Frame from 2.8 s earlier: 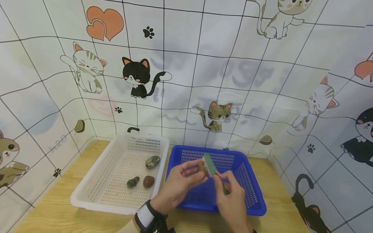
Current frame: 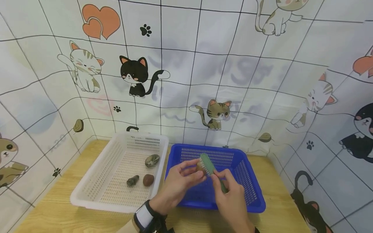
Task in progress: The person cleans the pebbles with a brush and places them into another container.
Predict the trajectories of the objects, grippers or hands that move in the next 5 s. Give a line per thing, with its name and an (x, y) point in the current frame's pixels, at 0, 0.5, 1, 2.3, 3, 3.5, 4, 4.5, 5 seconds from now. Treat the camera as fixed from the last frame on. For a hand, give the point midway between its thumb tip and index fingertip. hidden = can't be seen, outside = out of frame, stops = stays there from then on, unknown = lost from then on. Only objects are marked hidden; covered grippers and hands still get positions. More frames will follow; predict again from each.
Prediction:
yellow-brown oval pebble: (200, 166) (199, 165) (197, 164) (196, 166) (195, 164) (195, 163) (195, 167) (196, 169) (191, 163)

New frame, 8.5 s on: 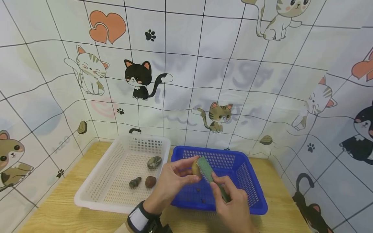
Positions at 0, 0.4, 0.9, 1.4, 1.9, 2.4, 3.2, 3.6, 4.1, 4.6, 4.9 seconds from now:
green scrub brush: (211, 176) (211, 177) (213, 175) (225, 169) (231, 167) (231, 167) (227, 169) (225, 171) (227, 171) (231, 167) (235, 166)
yellow-brown oval pebble: (195, 168) (196, 169) (197, 171) (188, 167) (165, 162) (145, 153) hidden hidden (140, 170) stops
left hand: (202, 168) (203, 169) (203, 170) (193, 167) (170, 162) (151, 155) (140, 171) (141, 170) (159, 152) (199, 170) (219, 183)
right hand: (214, 182) (213, 183) (215, 179) (227, 174) (233, 171) (233, 171) (230, 170) (229, 171) (231, 172) (237, 170) (242, 168)

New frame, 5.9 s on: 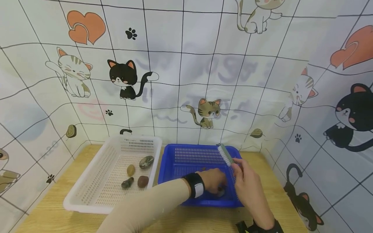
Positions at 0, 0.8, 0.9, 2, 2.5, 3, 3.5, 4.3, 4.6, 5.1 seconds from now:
green scrub brush: (230, 161) (229, 161) (230, 161) (226, 160) (223, 162) (216, 165) (206, 168) (200, 172) stops
flat pale gray pebble: (221, 192) (221, 191) (221, 191) (203, 162) (198, 159) (191, 158) (190, 162) (188, 165) stops
left hand: (225, 190) (223, 191) (223, 190) (208, 164) (202, 160) (194, 158) (193, 162) stops
right hand: (236, 161) (235, 162) (236, 162) (233, 163) (229, 164) (220, 166) (209, 168) (203, 171) stops

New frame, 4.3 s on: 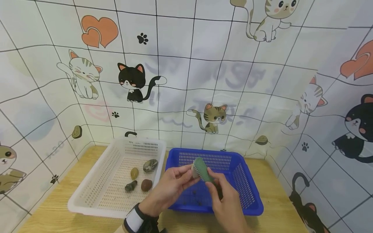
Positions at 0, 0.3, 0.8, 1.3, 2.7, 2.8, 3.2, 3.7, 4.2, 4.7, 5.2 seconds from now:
green scrub brush: (207, 177) (208, 175) (209, 175) (207, 175) (201, 175) (199, 175) (203, 173) (205, 173) (201, 176) (197, 177) (203, 173)
flat pale gray pebble: (195, 170) (194, 169) (196, 170) (195, 170) (188, 167) (188, 168) (188, 164) (191, 167) stops
left hand: (198, 169) (197, 167) (198, 168) (198, 168) (192, 166) (193, 166) (190, 163) (192, 165) stops
right hand: (210, 176) (210, 176) (210, 175) (209, 176) (202, 175) (202, 175) (205, 174) (207, 174) (204, 177) (200, 179) (205, 176)

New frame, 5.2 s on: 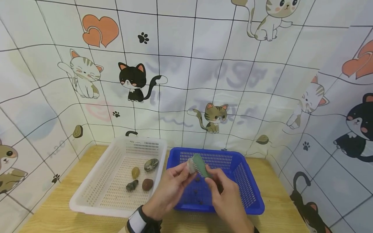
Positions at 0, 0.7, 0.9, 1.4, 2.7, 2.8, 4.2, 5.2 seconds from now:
green scrub brush: (205, 173) (206, 172) (200, 176) (202, 177) (201, 179) (200, 177) (201, 177) (214, 170)
right hand: (206, 175) (207, 174) (204, 178) (205, 179) (204, 181) (203, 180) (204, 180) (216, 170)

